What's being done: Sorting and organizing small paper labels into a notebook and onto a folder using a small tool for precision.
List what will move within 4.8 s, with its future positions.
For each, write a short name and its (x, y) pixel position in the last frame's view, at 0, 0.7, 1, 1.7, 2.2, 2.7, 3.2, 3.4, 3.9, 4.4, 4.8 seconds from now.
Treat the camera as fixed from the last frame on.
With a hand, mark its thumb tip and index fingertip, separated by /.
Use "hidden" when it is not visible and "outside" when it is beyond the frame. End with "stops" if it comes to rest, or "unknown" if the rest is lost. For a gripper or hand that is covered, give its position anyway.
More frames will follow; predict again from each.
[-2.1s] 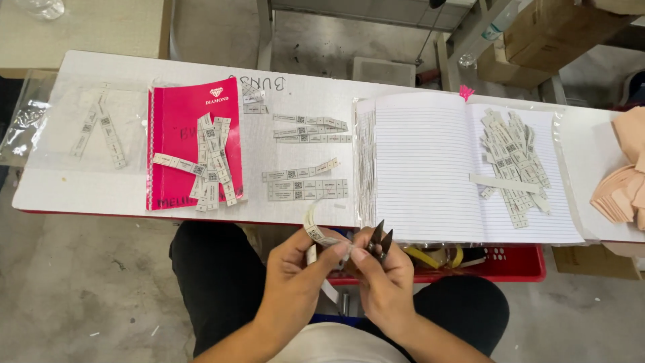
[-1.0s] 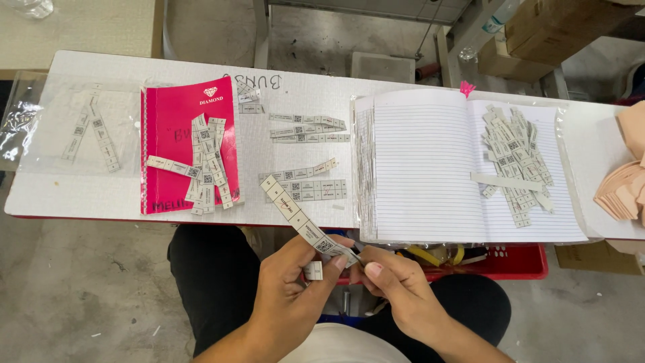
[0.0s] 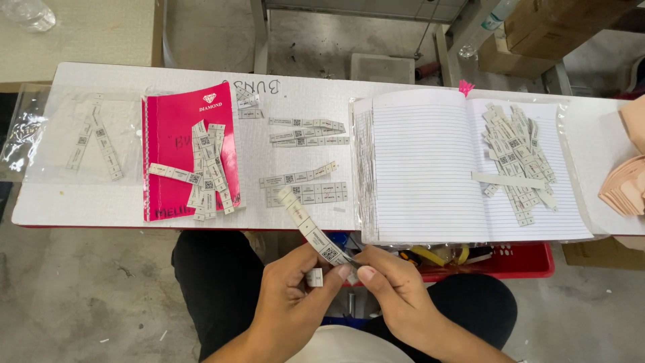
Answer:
black thread snips: (357, 256) (354, 254) (349, 254) (338, 254) (331, 248) (364, 213) (363, 210) (364, 214) (380, 174) (379, 127) (355, 109)
white printed label strip: (314, 234) (317, 247) (274, 241) (282, 250) (287, 255) (305, 230) (305, 227) (304, 230) (293, 189) (294, 136) (303, 119)
white printed label strip: (314, 277) (316, 292) (291, 291) (289, 292) (287, 293) (243, 253) (267, 274) (261, 274) (208, 223) hidden hidden
left hand: (344, 267)/(342, 273) (343, 276)/(347, 281) (276, 243)/(288, 244) (305, 270)/(293, 222) (285, 253)/(295, 248) (267, 232)/(277, 229) (267, 229)/(274, 230) (271, 234)/(275, 233) (239, 197)/(245, 201) (248, 136)/(246, 141) (263, 119)/(263, 120)
right hand: (364, 266)/(356, 286) (361, 271)/(370, 298) (320, 305)/(323, 326) (350, 261)/(362, 259) (308, 269)/(309, 269) (345, 229)/(347, 236) (344, 227)/(348, 234) (345, 229)/(347, 238) (354, 184)/(354, 188) (354, 136)/(361, 145) (350, 117)/(351, 118)

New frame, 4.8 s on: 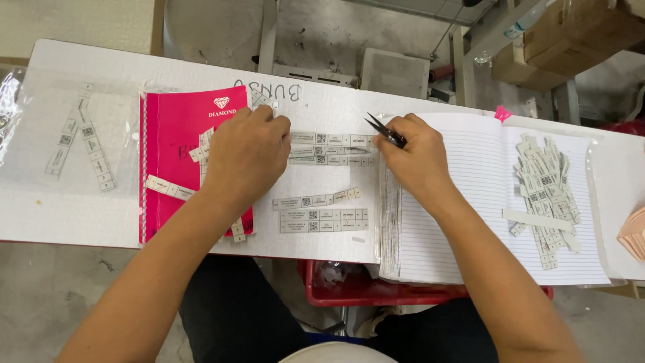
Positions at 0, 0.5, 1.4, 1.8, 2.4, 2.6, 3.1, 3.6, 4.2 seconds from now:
black thread snips: (387, 131) (378, 140) (379, 246) (398, 226) (395, 212) (398, 213) (404, 218) (403, 219) (406, 227)
white printed label strip: hidden hidden (335, 252) (333, 234) (333, 227) (336, 228) (345, 236) (347, 239) (353, 256)
left hand: (283, 134)/(282, 134) (292, 152)/(274, 109) (299, 246)/(311, 230) (296, 238)/(298, 215) (291, 236)/(299, 211) (294, 239)/(301, 213) (300, 244)/(309, 221) (302, 246)/(311, 225) (308, 274)/(335, 273)
right hand: (380, 139)/(382, 141) (364, 151)/(381, 135) (352, 250)/(356, 260) (372, 231)/(373, 242) (374, 218)/(375, 227) (376, 219)/(377, 228) (382, 225)/(383, 233) (383, 228)/(384, 235) (383, 232)/(384, 238)

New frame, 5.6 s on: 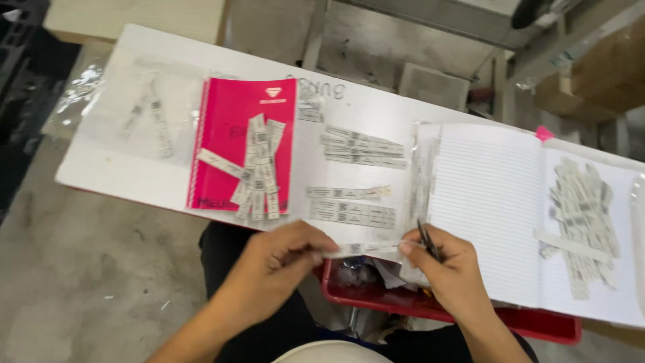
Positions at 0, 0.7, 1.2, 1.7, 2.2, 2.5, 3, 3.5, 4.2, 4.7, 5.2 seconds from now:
black thread snips: (428, 242) (428, 263) (469, 300) (580, 266) outside (523, 305) (461, 328) (429, 312) (475, 276) (469, 265) (460, 256)
white printed label strip: (361, 249) (278, 174) (239, 138) (231, 139) (221, 140) stops
white printed label strip: (572, 248) (572, 248) (572, 248) (561, 248) (589, 283) (472, 319) (462, 338) (412, 307) (405, 271) (401, 265) (393, 254)
left hand: (318, 256)/(332, 251) (219, 116)/(211, 108) (236, 167)/(226, 147) (252, 156)/(247, 128) (465, 279)/(473, 256) (492, 288)/(488, 294) (451, 335)/(445, 347) (405, 289)/(402, 290) (361, 259)/(364, 256) (354, 252)/(359, 255) (349, 245)/(355, 246)
right hand: (403, 245)/(402, 251) (407, 265)/(402, 274) (443, 289)/(442, 298) (563, 265)/(567, 245) (586, 279)/(591, 281) (493, 300)/(479, 286) (484, 331)/(462, 345) (397, 322)/(405, 312) (442, 284)/(439, 282) (438, 273)/(437, 275) (430, 263)/(429, 263)

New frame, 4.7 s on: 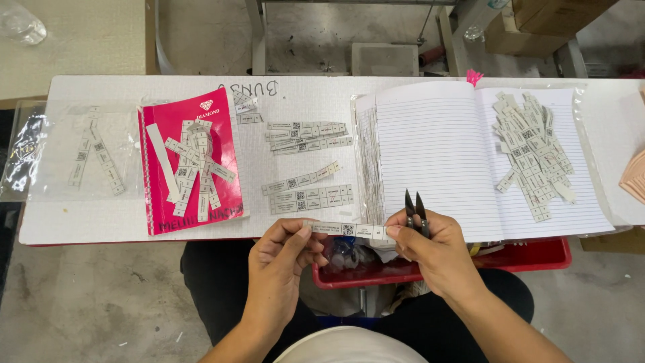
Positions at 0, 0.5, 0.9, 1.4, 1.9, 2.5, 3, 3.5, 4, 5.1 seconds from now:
black thread snips: (416, 214) (408, 208) (400, 180) (369, 145) (391, 103) (369, 105) (373, 110) (384, 112) (337, 154) (336, 170)
white printed label strip: (349, 230) (343, 223) (329, 201) (306, 169) (335, 130) (320, 121) (321, 127) (324, 126) (302, 166) (303, 157)
left hand: (305, 230)/(311, 231) (302, 225)/(309, 225) (280, 241)/(282, 233) (288, 251)/(285, 242) (296, 235)/(284, 214) (239, 267)/(235, 267) (232, 262)/(202, 236) (233, 265)/(201, 236) (231, 267)/(195, 240) (229, 266)/(196, 239)
right hand: (391, 229)/(390, 231) (384, 223)/(383, 223) (374, 188)/(371, 192) (348, 158)/(346, 158) (369, 117)/(369, 120) (352, 118)/(350, 119) (355, 122)/(354, 123) (361, 123)/(358, 122) (343, 155)/(331, 147) (337, 153)/(326, 145)

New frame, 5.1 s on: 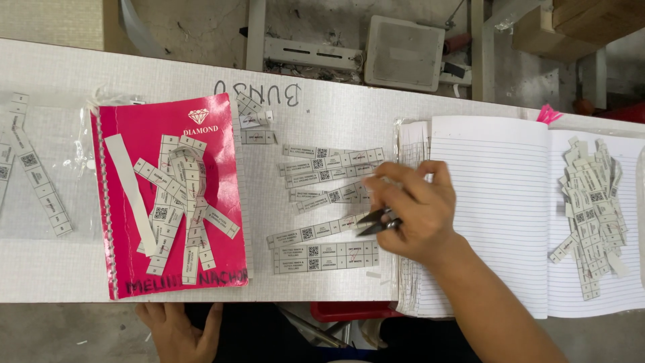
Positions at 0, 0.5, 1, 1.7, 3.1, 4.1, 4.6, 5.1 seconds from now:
black thread snips: (377, 222) (362, 227) (436, 203) outside (628, 229) (641, 247) (597, 294) (427, 327)
white printed label strip: hidden hidden hidden hidden hidden (579, 246) (533, 254) (387, 333)
left hand: (219, 306)/(176, 270) (220, 305)/(178, 271) (222, 301)/(171, 271) (248, 311)/(246, 299) (306, 344)/(309, 329) (308, 350)/(314, 334) outside/(352, 354) outside/(387, 327)
right hand: (380, 197)/(368, 185) (374, 208)/(350, 188) (419, 175)/(401, 168) outside (612, 219)/(606, 216) (592, 249)/(592, 247) (539, 298)/(552, 280) (389, 336)/(395, 333)

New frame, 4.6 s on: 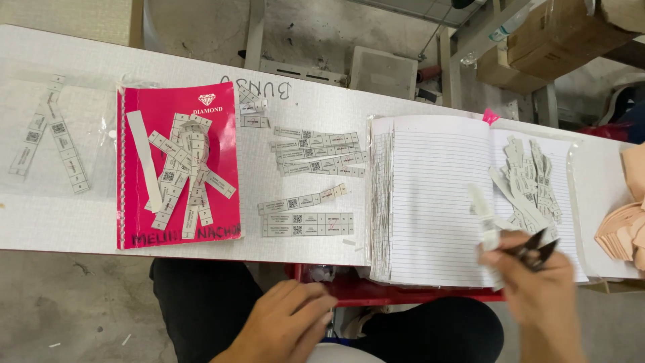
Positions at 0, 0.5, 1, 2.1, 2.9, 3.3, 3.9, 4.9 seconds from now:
black thread snips: (535, 251) (400, 284) (413, 276) (396, 295) (384, 323) (398, 285) (406, 258) (420, 235)
white printed label strip: (486, 224) (364, 280) (313, 272) (370, 303) (341, 323) (339, 300) (341, 274) (368, 234)
left hand: (329, 315)/(334, 303) (346, 293)/(363, 262) (312, 273)/(325, 267) (358, 328)/(384, 303) (335, 334)/(331, 283) (294, 299)/(302, 279) (290, 273)/(291, 253) (221, 183)/(225, 166)
right hand: (493, 261)/(501, 243) (367, 294)/(373, 290) (381, 277)/(371, 270) (409, 298)/(383, 311) (353, 340)/(363, 345) (374, 307)/(371, 308) (381, 273)/(385, 280) (397, 246)/(394, 246)

